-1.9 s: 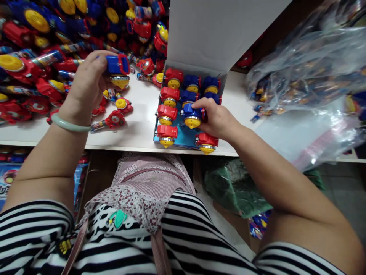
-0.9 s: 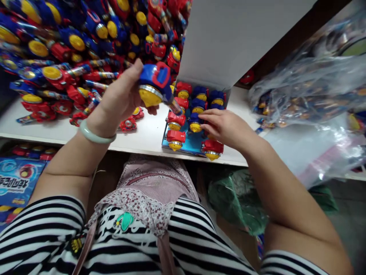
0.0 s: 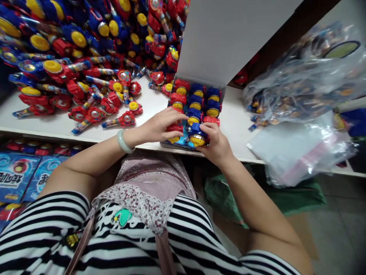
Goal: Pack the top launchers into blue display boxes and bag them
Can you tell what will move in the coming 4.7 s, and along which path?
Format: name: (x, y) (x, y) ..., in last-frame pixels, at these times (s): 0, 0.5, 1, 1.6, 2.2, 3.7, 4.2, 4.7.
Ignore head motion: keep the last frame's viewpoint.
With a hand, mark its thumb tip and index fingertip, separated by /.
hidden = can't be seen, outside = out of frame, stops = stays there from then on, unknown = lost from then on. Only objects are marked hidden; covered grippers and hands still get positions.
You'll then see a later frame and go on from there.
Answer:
blue top launcher with yellow top: (197, 136) (192, 136) (192, 136) (192, 136) (192, 136) (196, 138) (216, 131) hidden
blue display box: (193, 115) (193, 115) (194, 114) (204, 103) (199, 107) (196, 107) (182, 105) hidden
left hand: (186, 135)/(191, 122) (187, 133)/(185, 132) outside/(216, 4) (193, 74)/(187, 58) (170, 115)/(177, 97) (180, 63)/(184, 75) (136, 72)/(148, 80) (151, 144)/(157, 137)
right hand: (194, 141)/(195, 126) (192, 151)/(190, 130) outside/(252, 42) (238, 97)/(247, 75) (221, 130)/(225, 110) (204, 151)/(204, 148) unknown

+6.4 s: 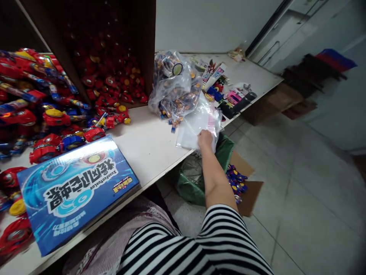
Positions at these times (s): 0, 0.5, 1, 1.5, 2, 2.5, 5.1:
clear plastic bag: (197, 128) (174, 132) (109, 126) (91, 140) (80, 138) (78, 138) (71, 115)
right hand: (200, 134)/(199, 133) (160, 114)/(157, 116) (69, 200)/(72, 207) (72, 213)/(76, 205) (112, 158)/(108, 144) (116, 164)/(104, 146) (120, 134)/(121, 130)

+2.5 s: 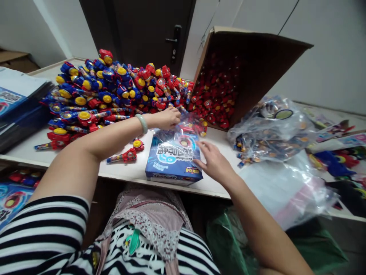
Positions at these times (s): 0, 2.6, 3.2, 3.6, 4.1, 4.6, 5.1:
clear plastic bag: (184, 130) (178, 116) (181, 116) (184, 119) (183, 124) (178, 130) (177, 131)
left hand: (176, 126)/(176, 127) (157, 137)/(155, 133) (161, 121)/(159, 124) (155, 132)/(158, 131) (152, 141)/(156, 139) (152, 149)/(152, 143) (155, 145)/(154, 146)
right hand: (193, 158)/(193, 142) (195, 142)/(196, 140) (196, 130)/(198, 132) (203, 140)/(201, 140) (203, 154)/(201, 152) (201, 162)/(202, 158) (196, 152)/(194, 153)

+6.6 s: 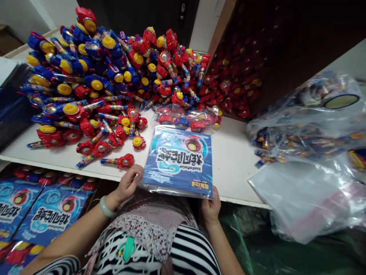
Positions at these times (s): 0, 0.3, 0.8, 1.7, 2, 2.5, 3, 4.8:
clear plastic bag: (182, 149) (182, 151) (181, 156) (183, 156) (178, 164) (178, 165) (184, 174) (166, 175)
left hand: (141, 173)/(143, 176) (145, 172)/(145, 164) (143, 183)/(145, 183) (145, 182)/(141, 181) (123, 183)/(119, 183) (116, 200)/(110, 193) (102, 199)/(107, 196) (113, 194)/(108, 190)
right hand: (205, 192)/(201, 190) (205, 193)/(204, 186) (204, 199)/(199, 194) (201, 193)/(200, 194) (213, 211)/(215, 209) (204, 224)/(217, 207) (225, 246)/(232, 242) (237, 249)/(241, 226)

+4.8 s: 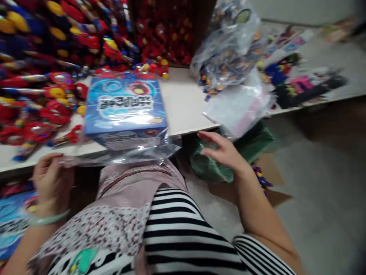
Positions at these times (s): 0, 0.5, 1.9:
clear plastic bag: (126, 124) (135, 126) (138, 120)
left hand: (67, 154)/(61, 156) (42, 178)/(67, 175) (82, 161)/(88, 157)
right hand: (198, 149)/(199, 136) (189, 164)/(186, 161) (167, 152)/(166, 132)

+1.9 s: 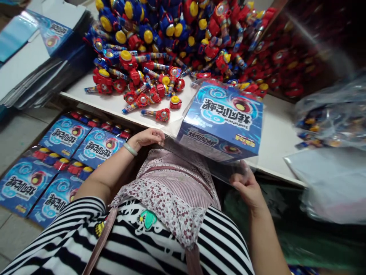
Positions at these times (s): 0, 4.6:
blue display box: (223, 120) (51, 143)
clear plastic bag: (218, 133) (62, 139)
left hand: (161, 140)/(163, 138) (4, 135)/(13, 124)
right hand: (232, 179)/(237, 158) (83, 158)/(81, 140)

